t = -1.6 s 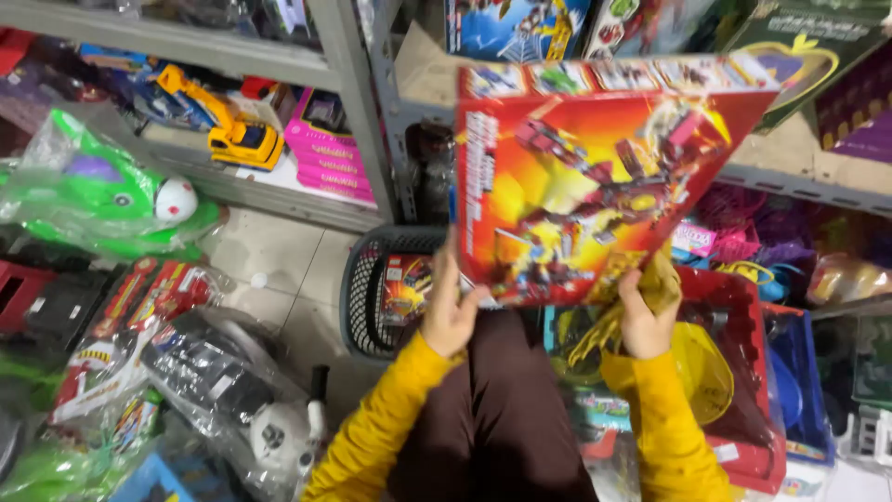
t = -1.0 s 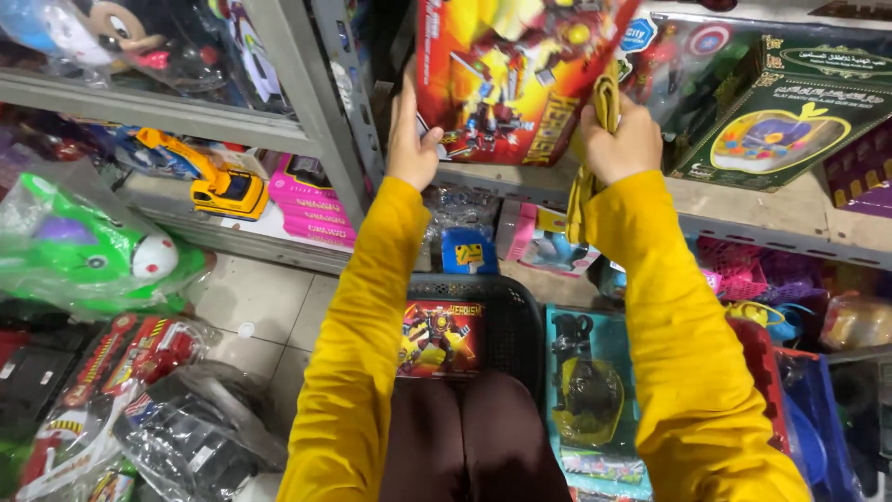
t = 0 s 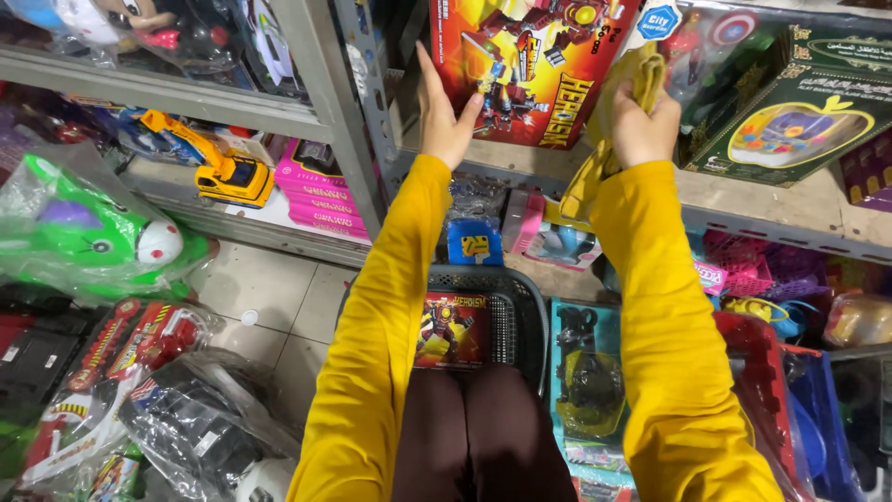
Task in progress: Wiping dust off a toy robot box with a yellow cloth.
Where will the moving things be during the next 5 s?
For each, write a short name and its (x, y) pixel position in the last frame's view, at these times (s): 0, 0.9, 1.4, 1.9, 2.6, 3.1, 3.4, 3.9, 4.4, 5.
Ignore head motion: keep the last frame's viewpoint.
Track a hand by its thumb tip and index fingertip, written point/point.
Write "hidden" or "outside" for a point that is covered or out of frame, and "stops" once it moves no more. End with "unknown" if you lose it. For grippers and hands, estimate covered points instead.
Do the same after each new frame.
red Heroism box with upright robot artwork: (527, 59) (419, 300) stops
red OBM Heroism robot box with price sticker: (443, 330) (443, 330) (465, 350) (483, 356) (453, 466) stops
yellow cloth: (610, 132) (535, 320) (548, 346) (597, 378) (559, 483) (478, 493) (491, 478) (546, 481) outside (478, 480)
left hand: (476, 100)/(417, 46) (382, 323)/(418, 306) (413, 343)/(398, 336) (405, 358)/(394, 323) outside/(338, 470) outside/(341, 462) stops
right hand: (624, 86)/(621, 83) (540, 300)/(537, 302) (532, 346)/(538, 350) (601, 359)/(598, 351) outside/(532, 469) outside outside/(414, 490) outside/(479, 460) outside outside/(402, 499)

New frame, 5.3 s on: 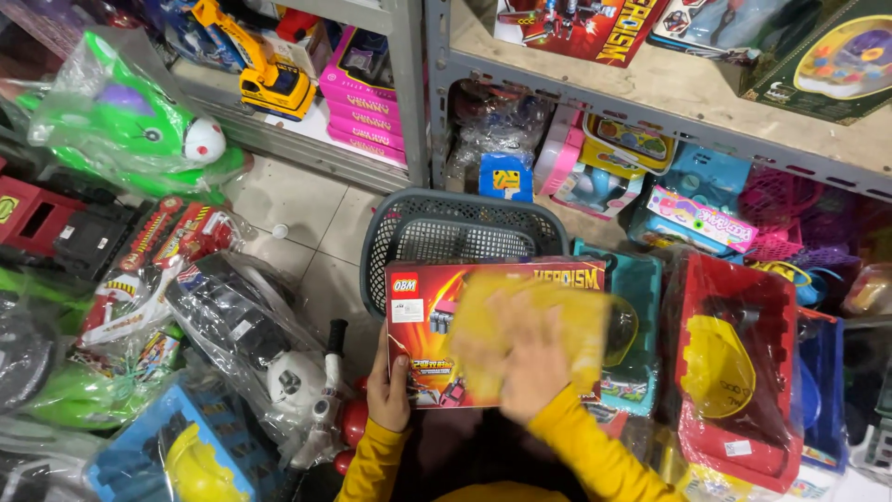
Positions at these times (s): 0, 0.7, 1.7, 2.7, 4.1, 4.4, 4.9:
yellow cloth: (528, 335) (528, 387) (535, 343) (501, 335) (486, 315) (503, 363) (542, 369)
left hand: (402, 356)/(390, 323) (400, 356)/(388, 321) (402, 356)/(390, 320) (401, 360)/(391, 324) (393, 366)/(396, 326) (380, 371)/(394, 323) (403, 362)/(388, 327)
right hand: (491, 374)/(454, 341) (505, 422)/(465, 388) (506, 394)/(470, 346) (487, 389)/(434, 347) (467, 362)/(417, 320) (476, 403)/(437, 364) (514, 413)/(481, 363)

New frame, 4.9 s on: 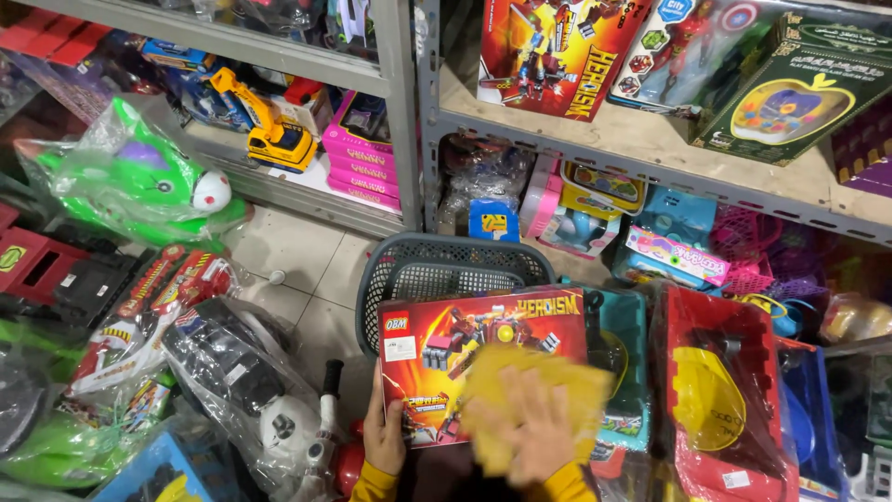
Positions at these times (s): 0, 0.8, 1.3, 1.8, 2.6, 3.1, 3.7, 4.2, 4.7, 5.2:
yellow cloth: (532, 403) (561, 395) (542, 385) (571, 332) (481, 376) (460, 337) (483, 389) (545, 389) (551, 413) (563, 363)
left hand: (396, 398)/(382, 363) (397, 399)/(381, 364) (400, 400)/(382, 364) (401, 401)/(385, 365) (386, 401)/(386, 365) (379, 409)/(385, 371) (378, 410)/(390, 366) (388, 400)/(382, 366) stops
right hand: (506, 449)/(473, 397) (514, 424)/(503, 382) (506, 419)/(482, 380) (525, 367)/(517, 316) (470, 436)/(415, 389) (435, 373)/(389, 343) (458, 429)/(420, 388) (509, 424)/(488, 384) (515, 446)/(495, 410) (503, 398)/(502, 353)

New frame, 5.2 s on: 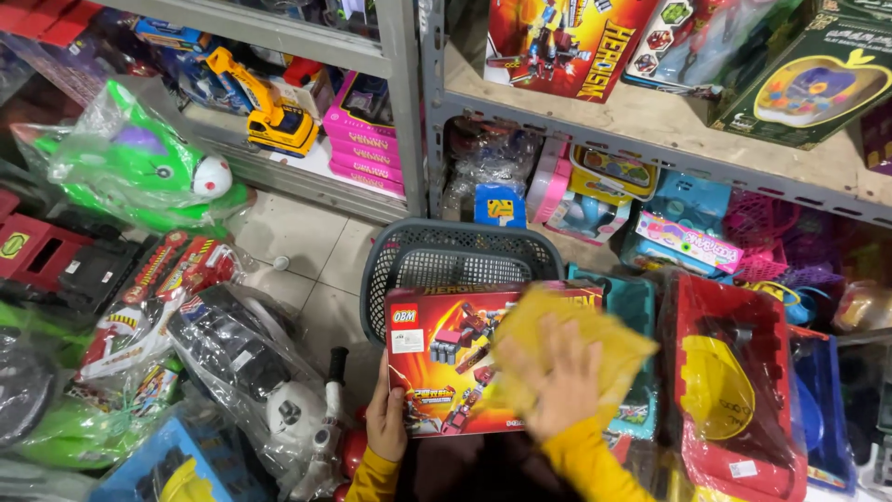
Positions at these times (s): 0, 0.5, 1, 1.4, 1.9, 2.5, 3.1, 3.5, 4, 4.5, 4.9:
yellow cloth: (569, 350) (490, 325) (510, 311) (576, 317) (566, 385) (556, 408) (552, 362) (497, 362) (491, 306) (486, 395) (578, 377)
left hand: (397, 387)/(389, 352) (389, 389)/(388, 352) (389, 398)/(389, 355) (393, 391)/(387, 354) (392, 387)/(385, 351) (390, 386)/(386, 350) (391, 388)/(385, 352) (390, 391)/(386, 355) (378, 405)/(387, 351) (379, 404)/(386, 351) (385, 388)/(383, 348)
right hand: (507, 385)/(506, 340) (455, 365)/(422, 329) (451, 358)/(441, 300) (507, 352)/(514, 296) (526, 416)/(516, 376) (529, 426)/(498, 403) (512, 401)/(488, 358) (475, 413)/(430, 374) (436, 352)/(422, 288) (468, 444)/(425, 409) (525, 414)/(521, 365)

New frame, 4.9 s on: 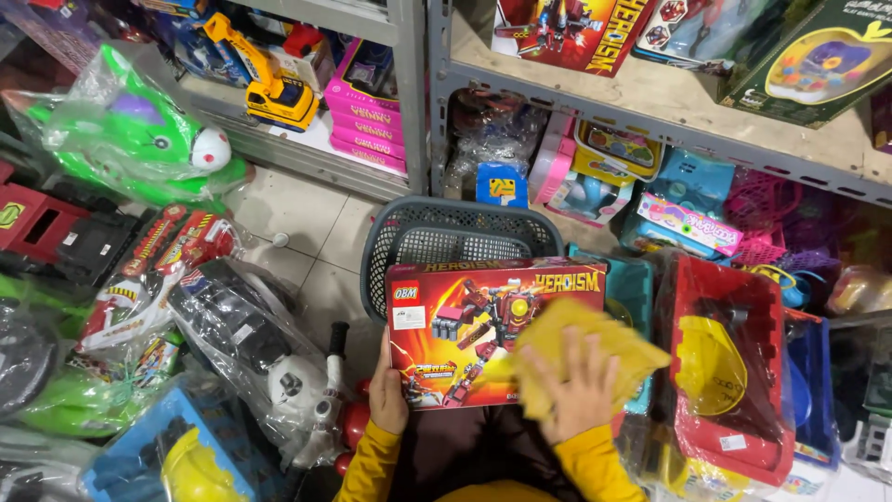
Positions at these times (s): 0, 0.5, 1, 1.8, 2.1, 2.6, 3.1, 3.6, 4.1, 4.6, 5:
yellow cloth: (585, 358) (560, 362) (571, 328) (500, 290) (576, 276) (525, 376) (606, 357) (547, 343) (538, 300) (467, 362) (528, 370)
left hand: (392, 366)/(390, 327) (399, 362)/(393, 327) (397, 365)/(393, 331) (388, 384)/(395, 330) (396, 373)/(396, 329) (393, 372)/(392, 330) (393, 365)/(391, 328) (396, 364)/(392, 328) (389, 366)/(390, 327) (382, 368)/(391, 327) (392, 368)/(390, 329)
right hand: (530, 394)/(528, 346) (514, 399)/(501, 359) (509, 364)/(504, 321) (433, 329)/(427, 276) (503, 314)/(489, 264) (504, 396)/(477, 364) (537, 394)/(539, 348) (516, 362)/(502, 320) (468, 350)/(453, 302) (447, 387)/(412, 349) (481, 417)/(455, 379)

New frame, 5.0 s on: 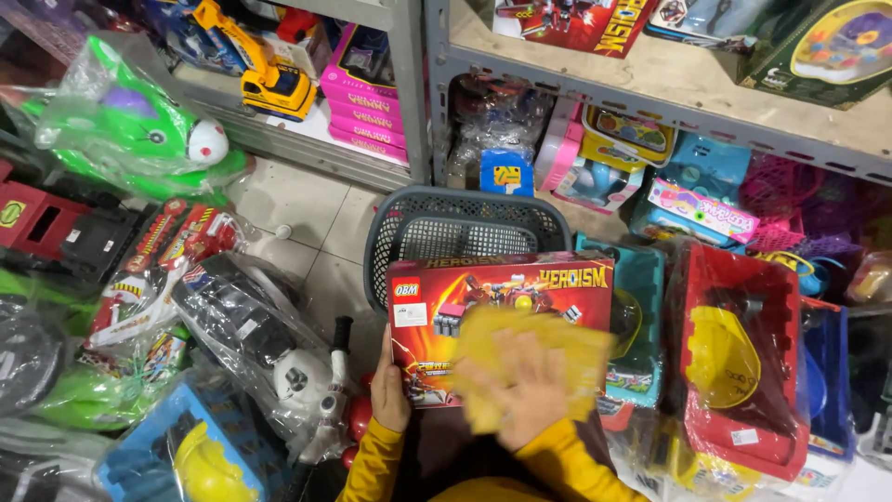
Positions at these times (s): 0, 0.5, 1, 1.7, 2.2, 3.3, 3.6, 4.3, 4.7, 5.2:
yellow cloth: (530, 364) (568, 364) (574, 321) (487, 296) (585, 290) (513, 385) (483, 387) (535, 366) (561, 301) (460, 303)
right hand: (482, 412)/(455, 375) (520, 386)/(528, 338) (520, 373)/(490, 321) (451, 355)/(401, 308) (519, 321)/(528, 267) (474, 430)/(453, 394) (461, 418)/(425, 398) (498, 405)/(480, 364) (501, 332)/(496, 288) (431, 341)/(393, 305)

